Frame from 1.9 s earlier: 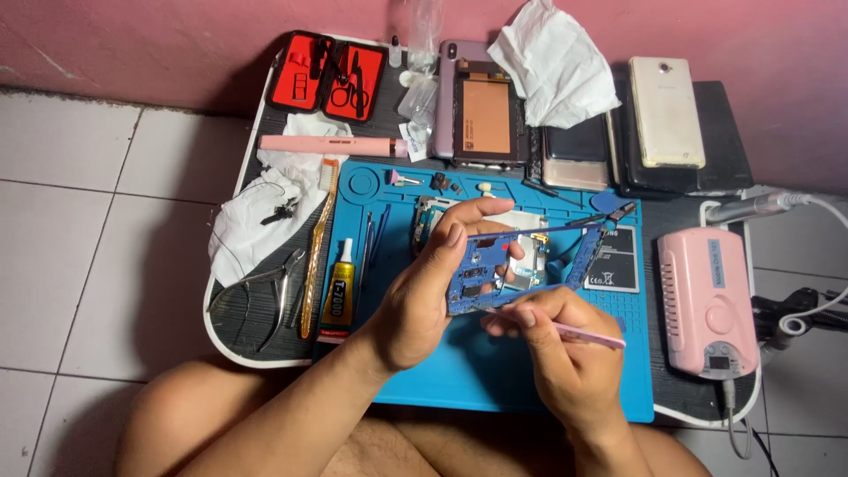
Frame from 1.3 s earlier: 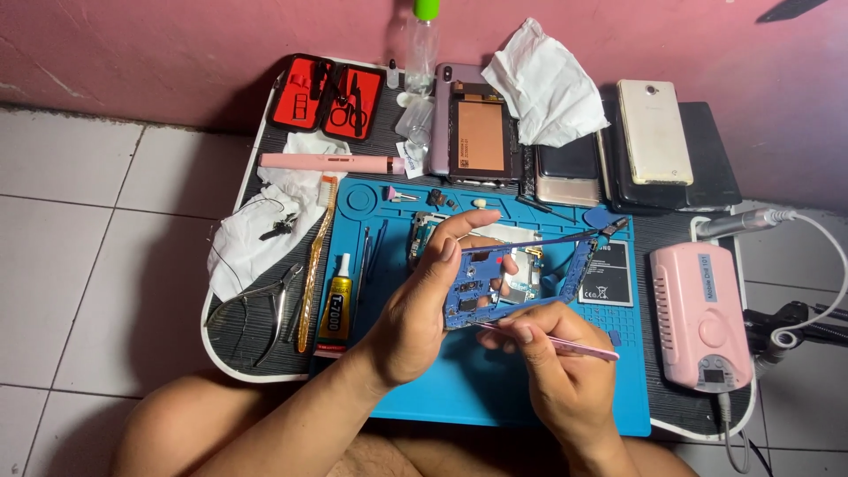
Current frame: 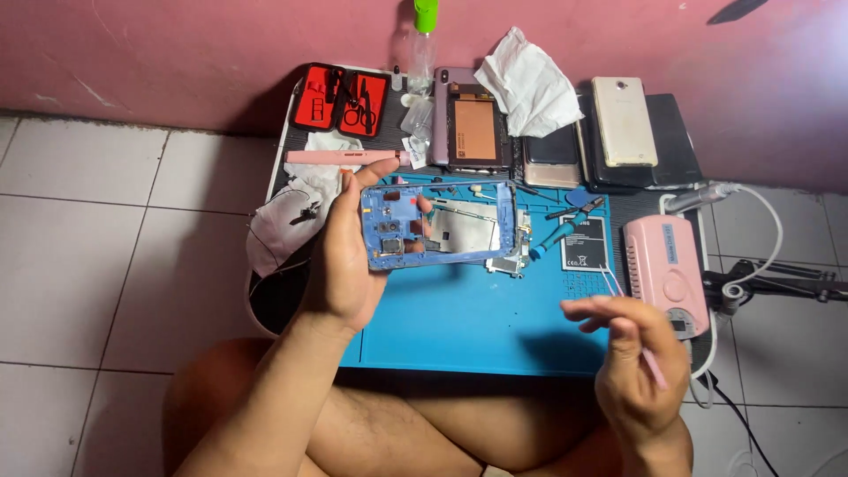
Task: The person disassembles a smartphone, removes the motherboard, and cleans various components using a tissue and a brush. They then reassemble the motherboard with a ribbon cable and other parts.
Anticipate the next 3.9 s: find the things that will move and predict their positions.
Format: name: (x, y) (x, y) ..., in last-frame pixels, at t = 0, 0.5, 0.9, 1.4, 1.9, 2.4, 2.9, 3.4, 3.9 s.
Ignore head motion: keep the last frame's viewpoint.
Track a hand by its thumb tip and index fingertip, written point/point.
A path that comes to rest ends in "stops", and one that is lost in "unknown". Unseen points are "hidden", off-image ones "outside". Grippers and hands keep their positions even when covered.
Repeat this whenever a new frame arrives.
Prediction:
blue phone frame: (437, 225) (405, 293) (427, 296) (452, 324) (454, 326) (456, 328) (450, 329) (438, 326) (454, 321)
pink tweezers: (643, 347) (517, 343) (617, 388) (609, 375) hidden hidden hidden (525, 332) (565, 319)
left hand: (343, 175)/(400, 164) (312, 262)/(360, 246) (328, 254)/(381, 242) (370, 260)/(410, 276) (392, 271)/(415, 284) (419, 283)/(441, 291) (413, 288)/(435, 294) (383, 271)/(400, 279) (407, 267)/(407, 270)
right hand: (622, 325)/(596, 303) (486, 374)/(509, 376) (576, 344)/(596, 367) (585, 368)/(600, 312) (550, 322)/(545, 294) (470, 300)/(477, 298) (468, 310)/(474, 308) (537, 332)/(559, 331) (561, 334)/(576, 340)

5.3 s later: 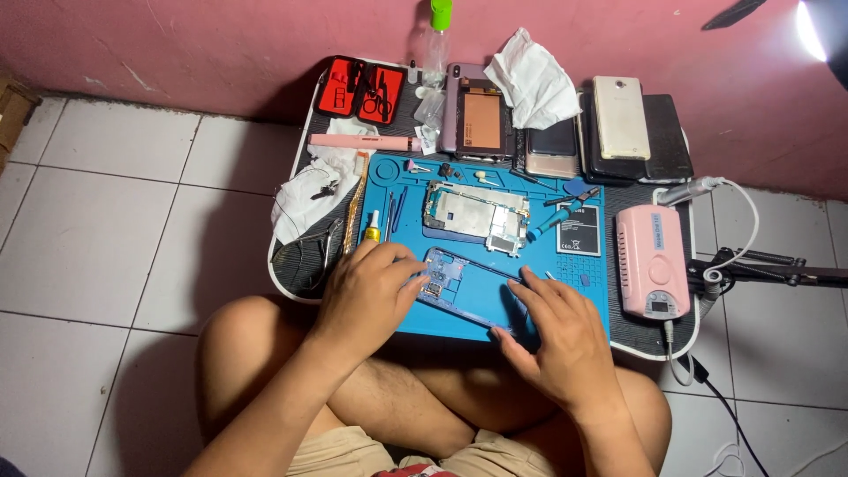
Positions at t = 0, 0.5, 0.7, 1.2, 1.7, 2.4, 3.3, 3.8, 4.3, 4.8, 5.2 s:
blue phone frame: (474, 291) (474, 291) (474, 291) (474, 291) (474, 291) (474, 291) (474, 295) (477, 262) (470, 223) stops
phone display chassis: (474, 215) (474, 215) (474, 215) (465, 203) (463, 204) (477, 220) (351, 330) (350, 309) (372, 297) (462, 297) (501, 300)
teal motherboard: (505, 225) (505, 225) (505, 225) (494, 211) (494, 214) (518, 239) (395, 344) (388, 317) (411, 302) (510, 290) (539, 265)
left hand: (425, 280)/(422, 269) (413, 283)/(410, 263) (404, 286)/(402, 268) (408, 290)/(408, 274) (409, 292)/(408, 276) (415, 299)/(400, 240) (297, 296)/(319, 264) (287, 283)/(310, 258) (314, 277)/(334, 252) (418, 286)/(423, 259) (504, 236)/(512, 249)
right hand: (497, 332)/(511, 283) (491, 250)/(495, 198) (501, 251)/(499, 188) (508, 244)/(495, 192) (507, 245)/(494, 198) (527, 266)/(519, 204) (476, 348)/(492, 271) (493, 299)/(495, 225) (489, 257)/(488, 190) (529, 292)/(526, 275) (562, 266)/(569, 257)

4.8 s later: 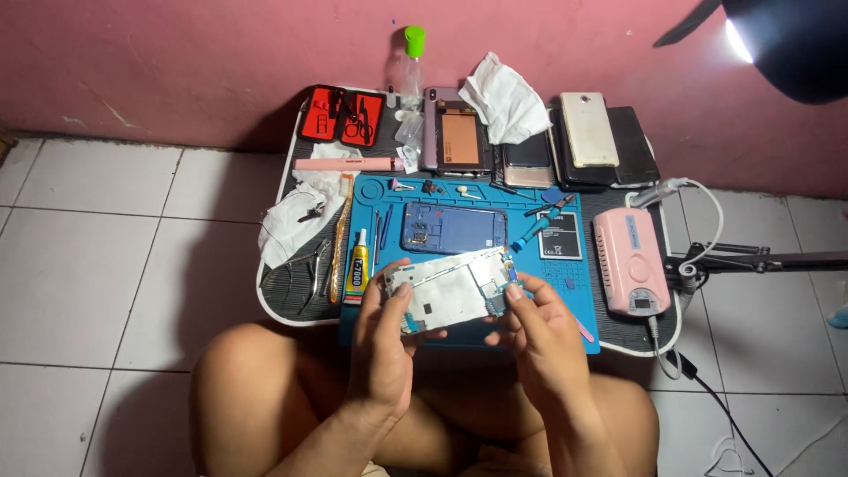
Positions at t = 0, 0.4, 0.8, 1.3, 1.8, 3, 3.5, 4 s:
phone display chassis: (448, 293) (483, 299) (473, 301) (444, 263) (465, 291) (455, 297) (461, 307) (461, 307)
teal motherboard: (492, 281) (515, 261) (514, 257) (551, 281) (519, 288) (487, 313) (482, 290) (466, 281)
left hand: (406, 292)/(409, 267) (485, 238)/(493, 252) (441, 231)/(478, 240) (410, 246)/(464, 229) (420, 270)/(483, 252) (424, 314)/(433, 253) (412, 273)/(422, 255) (420, 240)/(462, 248)
right hand: (513, 292)/(510, 277) (542, 265)/(548, 257) (546, 251)/(541, 250) (585, 250)/(578, 248) (512, 290)/(513, 289) (497, 279)/(493, 286) (505, 276)/(517, 274) (490, 262)/(499, 258)

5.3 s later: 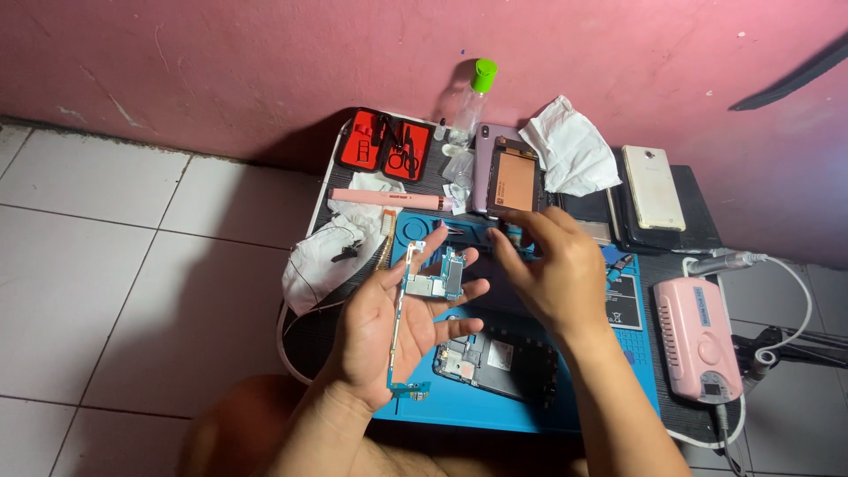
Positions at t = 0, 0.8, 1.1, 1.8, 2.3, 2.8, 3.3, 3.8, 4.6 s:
teal motherboard: (435, 277) (498, 313) (504, 308) (522, 298) (516, 296) (535, 303) (508, 283) stops
small black phone module: hidden (561, 328) (558, 313) (614, 294) (627, 297) (615, 301) (612, 329) (595, 315) (592, 305)
crumpled white tissue: (570, 148) (570, 148) (570, 148) (570, 148) (570, 148) (570, 148) (570, 148) (570, 148) (695, 333)
left hand: (403, 260)/(447, 227) (479, 305)/(493, 298) (490, 311)/(511, 293) (514, 289)/(524, 267) (520, 299)/(517, 268) (534, 296)/(530, 274) (587, 330)/(601, 322) (571, 313)/(583, 305) (574, 307)/(581, 297)
right hand: (495, 233)/(500, 214) (538, 327)/(618, 300) (534, 321)/(599, 318) (577, 298)/(627, 303) (587, 297)/(639, 307) (577, 298)/(635, 312) (571, 350)/(653, 355) (621, 284)/(635, 284) (718, 332)/(741, 348)

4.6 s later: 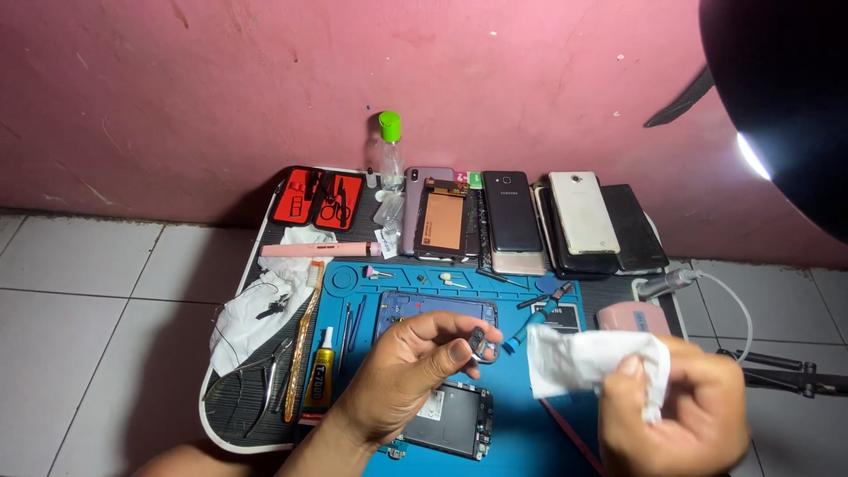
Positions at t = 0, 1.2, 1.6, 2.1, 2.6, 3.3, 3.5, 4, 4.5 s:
small black phone module: (478, 342) (477, 350) (482, 350) (477, 339) (444, 319) (216, 264) (226, 268) (310, 296) (455, 340)
crumpled white tissue: (594, 363) (512, 370) (518, 368) (532, 358) (504, 202) (497, 213) stops
orange toothbrush: (302, 341) (302, 341) (302, 341) (302, 341) (302, 341) (302, 341) (323, 344) (382, 353) (544, 408)
left hand: (469, 345)/(486, 332) (475, 351)/(488, 334) (473, 352)/(488, 336) (468, 347)/(479, 331) (430, 329)/(451, 305) (196, 287)/(221, 249) (202, 289)/(241, 258) (288, 315)/(315, 284) (447, 357)/(456, 329)
right hand: (627, 358)/(651, 375) (499, 386)/(494, 360) (511, 381)/(504, 355) (545, 368)/(529, 329) (527, 243)/(540, 207) (303, 364)/(328, 382) (303, 381)/(313, 375) (387, 388)/(409, 401) (540, 470)/(555, 424)

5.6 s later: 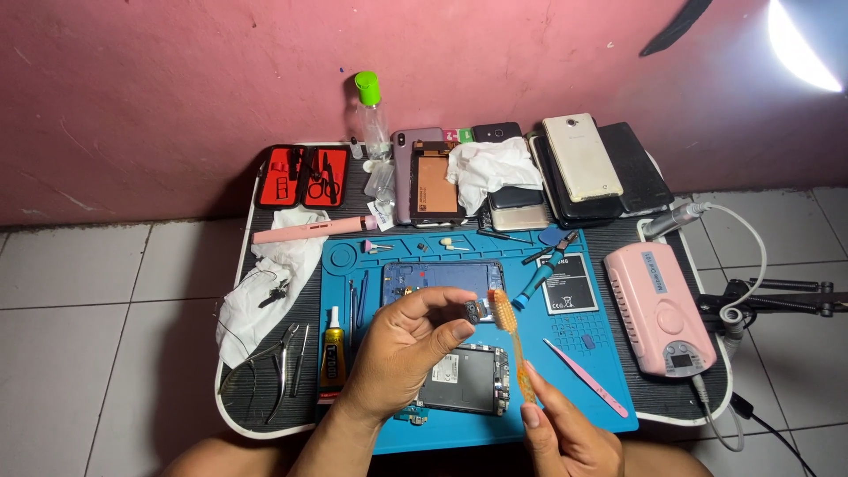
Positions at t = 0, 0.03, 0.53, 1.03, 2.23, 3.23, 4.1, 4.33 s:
teal motherboard: (412, 415) (412, 415) (412, 415) (412, 415) (412, 415) (451, 331) (511, 361) (506, 353)
small black phone module: (477, 310) (476, 309) (475, 310) (476, 310) (358, 285) (423, 330) (482, 367) (481, 359)
orange toothbrush: (517, 351) (513, 349) (510, 348) (509, 352) (550, 366) hidden hidden hidden
left hand: (470, 326)/(474, 298) (470, 326)/(475, 299) (468, 326)/(472, 298) (467, 328)/(473, 299) (347, 304)/(358, 265) (415, 343)/(426, 316) (468, 378)/(478, 352) (469, 370)/(475, 347)
right hand: (532, 403)/(535, 364) (531, 404)/(534, 364) (529, 402)/(532, 365) (522, 402)/(529, 367) (568, 406)/(568, 401) (447, 355)/(463, 311) (496, 377)/(531, 333) (493, 374)/(530, 337)

